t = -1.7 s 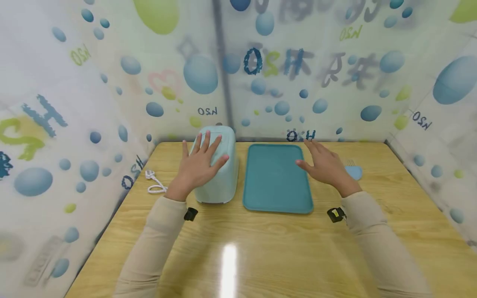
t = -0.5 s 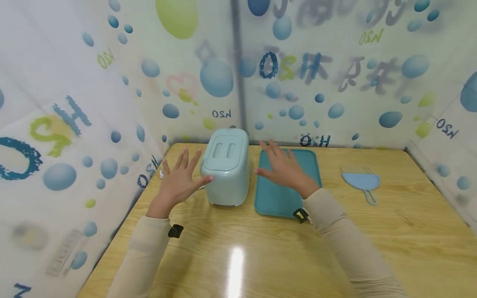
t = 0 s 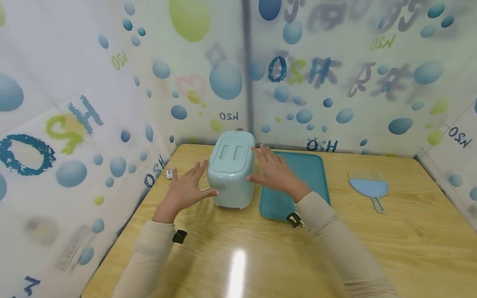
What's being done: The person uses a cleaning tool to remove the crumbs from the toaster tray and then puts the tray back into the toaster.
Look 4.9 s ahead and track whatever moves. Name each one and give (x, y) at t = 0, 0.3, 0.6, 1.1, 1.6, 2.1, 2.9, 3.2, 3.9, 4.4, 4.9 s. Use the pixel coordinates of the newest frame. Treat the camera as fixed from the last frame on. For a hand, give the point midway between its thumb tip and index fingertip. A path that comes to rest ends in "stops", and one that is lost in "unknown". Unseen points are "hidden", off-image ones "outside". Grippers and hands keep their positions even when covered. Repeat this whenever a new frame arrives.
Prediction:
left hand: (208, 175) (209, 179) (209, 177) (213, 191) (225, 204) (226, 205) (224, 202) (227, 207) (225, 206) (225, 208) (223, 213)
right hand: (245, 162) (232, 171) (231, 172) (231, 172) (232, 172) (232, 174) (229, 179) stops

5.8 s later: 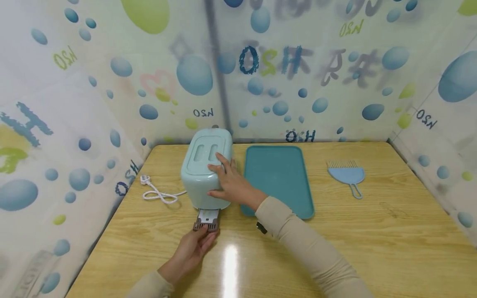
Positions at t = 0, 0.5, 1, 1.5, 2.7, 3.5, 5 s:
metal crumb tray with brown handle: (208, 218) (205, 223) (203, 230) (203, 237) (232, 240) (246, 226) (266, 195)
left hand: (204, 226) (201, 235) (197, 246) (194, 261) (220, 265) (231, 249) (252, 216)
right hand: (204, 180) (204, 179) (204, 179) (204, 179) (206, 179) (291, 153) (360, 199)

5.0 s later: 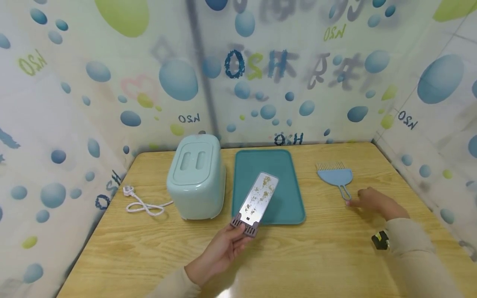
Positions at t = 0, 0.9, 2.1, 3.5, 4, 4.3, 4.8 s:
metal crumb tray with brown handle: (256, 201) (256, 194) (254, 195) (254, 195) (255, 192) stops
small light blue hand brush: (335, 176) (335, 176) (336, 180) (349, 192) (345, 185) (336, 178) (300, 184)
left hand: (243, 224) (243, 212) (241, 213) (240, 211) (242, 208) (245, 206) (244, 203)
right hand: (349, 200) (351, 203) (350, 199) (350, 179) (347, 176) (342, 168) (305, 172)

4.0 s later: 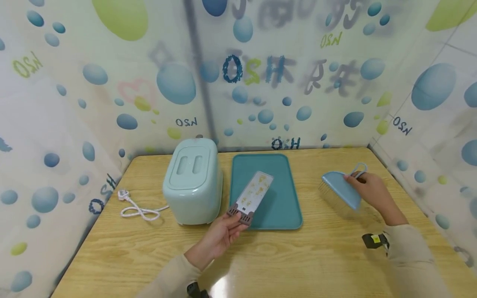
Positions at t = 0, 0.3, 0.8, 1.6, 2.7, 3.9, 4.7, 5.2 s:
metal crumb tray with brown handle: (253, 196) (256, 195) (254, 194) (243, 210) (245, 213) (251, 212) (253, 209) (253, 208)
small light blue hand brush: (342, 190) (333, 182) (298, 188) (260, 196) (259, 193) (265, 192) (269, 189) (271, 188)
right hand: (344, 180) (339, 172) (302, 176) (266, 188) (263, 181) (268, 182) (272, 181) (274, 179)

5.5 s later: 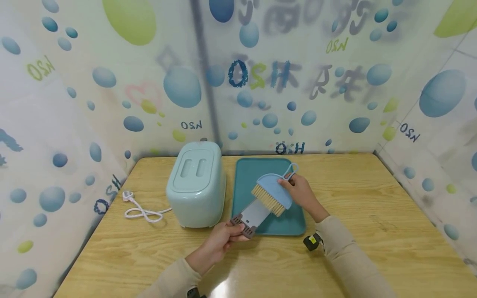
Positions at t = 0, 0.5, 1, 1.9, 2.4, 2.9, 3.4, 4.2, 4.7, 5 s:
small light blue hand brush: (274, 191) (276, 190) (278, 187) (281, 185) (280, 186) (279, 189) (282, 191) (287, 190) (287, 190) (282, 192)
right hand: (278, 182) (279, 181) (280, 179) (283, 177) (282, 178) (281, 181) (285, 182) (290, 180) (290, 179) (285, 182)

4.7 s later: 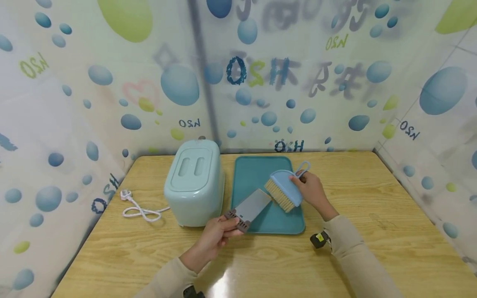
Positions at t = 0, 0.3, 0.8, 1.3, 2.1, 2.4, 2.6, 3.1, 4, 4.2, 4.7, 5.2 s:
metal crumb tray with brown handle: (251, 207) (251, 207) (250, 208) (247, 213) (239, 220) (238, 220) (238, 220) (239, 220) (243, 216) (243, 216) (244, 214) (245, 213)
small light blue hand brush: (285, 189) (281, 191) (274, 193) (267, 196) (257, 206) (256, 206) (256, 206) (258, 205) (263, 201) (264, 201) (266, 199) (268, 197)
right hand: (289, 178) (284, 180) (278, 183) (272, 185) (261, 194) (259, 195) (260, 195) (262, 193) (268, 190) (269, 190) (271, 190) (274, 189)

